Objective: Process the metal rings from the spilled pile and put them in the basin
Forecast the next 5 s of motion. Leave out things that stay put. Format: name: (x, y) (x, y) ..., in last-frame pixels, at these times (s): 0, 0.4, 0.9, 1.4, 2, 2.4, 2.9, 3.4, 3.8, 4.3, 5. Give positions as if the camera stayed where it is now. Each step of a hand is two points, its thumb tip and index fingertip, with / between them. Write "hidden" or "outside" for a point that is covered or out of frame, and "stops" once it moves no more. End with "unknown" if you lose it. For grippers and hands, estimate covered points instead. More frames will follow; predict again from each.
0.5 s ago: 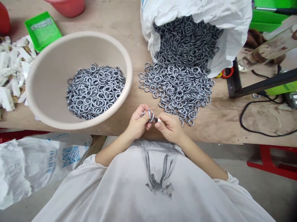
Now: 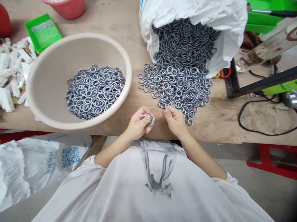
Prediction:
small blade with white taped handle: (165, 108) (161, 104) (171, 106) (166, 111) (160, 118) (164, 115) (170, 111) (165, 113) (162, 118) (171, 103) (167, 107)
bunch of metal rings: hidden hidden (159, 107) (157, 112) (156, 113) (157, 116) (160, 113) (158, 114) (156, 114) (158, 119) (155, 117)
right hand: (164, 109)/(166, 119) (159, 107)/(159, 102) (162, 105)/(162, 108) (157, 111)/(160, 114) (154, 120)/(163, 125) (167, 105)/(167, 114) (161, 112)/(162, 115) (153, 116)/(158, 111) (156, 119)/(166, 125) (164, 103)/(169, 111) (158, 106)/(156, 110)

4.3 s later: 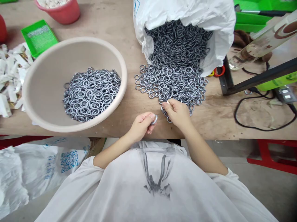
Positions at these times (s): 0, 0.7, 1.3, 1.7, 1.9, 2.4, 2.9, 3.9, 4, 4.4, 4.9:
small blade with white taped handle: (168, 102) (164, 106) (164, 105) (161, 115) (162, 111) (165, 109) (163, 111) hidden hidden hidden (200, 108)
bunch of metal rings: (155, 119) (152, 117) (154, 117) (155, 120) (153, 120) (142, 119) (152, 121) (151, 122) (141, 119) hidden hidden
left hand: (156, 114)/(153, 124) (154, 104)/(157, 116) (157, 111)/(154, 119) (158, 115)/(155, 124) (154, 115)/(153, 123) (144, 108)/(145, 114) (159, 111)/(155, 119) (157, 116)/(152, 126) (145, 110)/(145, 116) (95, 88)/(95, 82) (163, 83)/(166, 78)
right hand: (161, 103)/(166, 111) (154, 106)/(153, 109) (161, 106)/(157, 111) (158, 116)/(166, 124) (155, 111)/(159, 115) (155, 110)/(159, 113) (155, 113)/(155, 111) (165, 107)/(170, 117) (165, 108)/(170, 117) (184, 106)/(183, 114) (195, 107)/(194, 104)

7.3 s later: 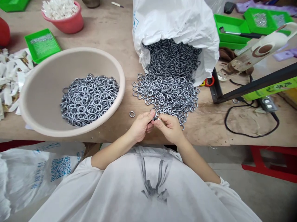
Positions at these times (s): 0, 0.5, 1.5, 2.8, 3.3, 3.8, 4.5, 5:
small blade with white taped handle: (158, 119) (155, 107) (150, 115) (154, 109) (152, 117) (147, 122) (149, 101) (157, 117)
bunch of metal rings: (153, 113) (138, 123) (140, 114) (132, 125) (145, 118) (144, 120) (135, 126) (145, 119)
left hand: (157, 109)/(151, 121) (140, 121)/(140, 131) (143, 112)/(141, 119) (136, 121)/(137, 120) (146, 115)/(144, 124) (146, 112)/(143, 122) (138, 119)/(140, 118) (147, 115)/(145, 122)
right hand: (153, 121)/(161, 129) (148, 107)/(153, 112) (141, 115)/(145, 118) (154, 111)/(155, 110) (144, 118)/(147, 118) (143, 125)/(149, 129) (149, 103)/(149, 102) (143, 122)/(150, 121)

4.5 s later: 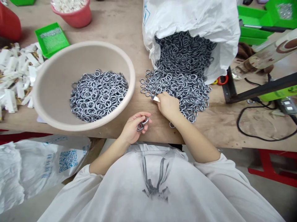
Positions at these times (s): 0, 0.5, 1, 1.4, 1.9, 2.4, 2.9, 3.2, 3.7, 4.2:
small blade with white taped handle: (156, 99) (166, 115) (156, 122) (155, 123) (159, 98) (160, 109) (162, 115) (155, 122) (154, 122) (165, 103)
bunch of metal rings: (142, 123) (154, 116) (152, 120) (152, 120) (149, 123) (147, 120) (154, 121) (150, 121) (150, 121) (150, 125)
left hand: (147, 116)/(148, 115) (156, 113)/(153, 119) (154, 110)/(150, 121) (155, 111)/(151, 122) (153, 115)/(152, 122) (150, 110)/(150, 113) (156, 112)/(154, 121) (152, 109)/(150, 121) (152, 110)/(150, 123) (154, 117)/(154, 124)
right hand: (156, 100)/(156, 99) (153, 120)/(158, 118) (154, 123)/(157, 127) (150, 124)/(160, 131) (159, 100)/(160, 97) (151, 111)/(154, 116) (156, 118)/(156, 114) (153, 125)/(157, 127) (150, 127)/(157, 130) (162, 107)/(166, 105)

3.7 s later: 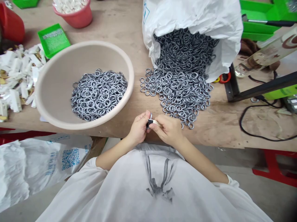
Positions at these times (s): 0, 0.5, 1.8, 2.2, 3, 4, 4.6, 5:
small blade with white taped handle: (154, 121) (165, 102) (159, 116) (154, 122) (168, 103) (162, 111) (156, 117) (162, 104)
left hand: (151, 108)/(149, 122) (153, 116)/(154, 123) (154, 112)/(153, 121) (152, 110)/(150, 120) (155, 118)/(153, 127) (158, 111)/(154, 119) (157, 113)/(151, 120) (154, 116)/(154, 117)
right hand: (149, 126)/(156, 129) (163, 107)/(166, 104) (152, 118)/(152, 115) (150, 125)/(157, 128) (163, 105)/(166, 104) (155, 111)/(157, 113) (154, 118)/(157, 124) (162, 106)/(163, 105)

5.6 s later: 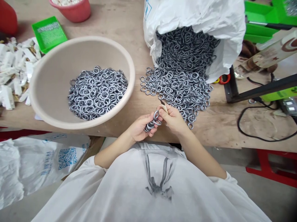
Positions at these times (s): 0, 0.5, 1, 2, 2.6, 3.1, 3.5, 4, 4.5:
small blade with white taped handle: (164, 107) (162, 113) (159, 120) (165, 108) (167, 99) (162, 109) (159, 118) (160, 101) (160, 90)
bunch of metal rings: (152, 124) (152, 125) (151, 122) (154, 125) (142, 121) (151, 123) (150, 122) (150, 125) (145, 124)
left hand: (158, 114)/(160, 119) (162, 115)/(158, 119) (157, 112)/(154, 119) (161, 122)/(158, 121) (145, 115)/(146, 114) (160, 112)/(155, 118) (157, 111)/(152, 119) (158, 119)/(154, 127) (150, 112)/(150, 117)
right hand: (157, 110)/(158, 115) (154, 116)/(156, 115) (154, 122)/(162, 127) (156, 108)/(158, 111) (161, 101)/(162, 102) (154, 112)/(156, 113) (157, 119)/(159, 124) (164, 100)/(167, 108) (160, 92)/(160, 91)

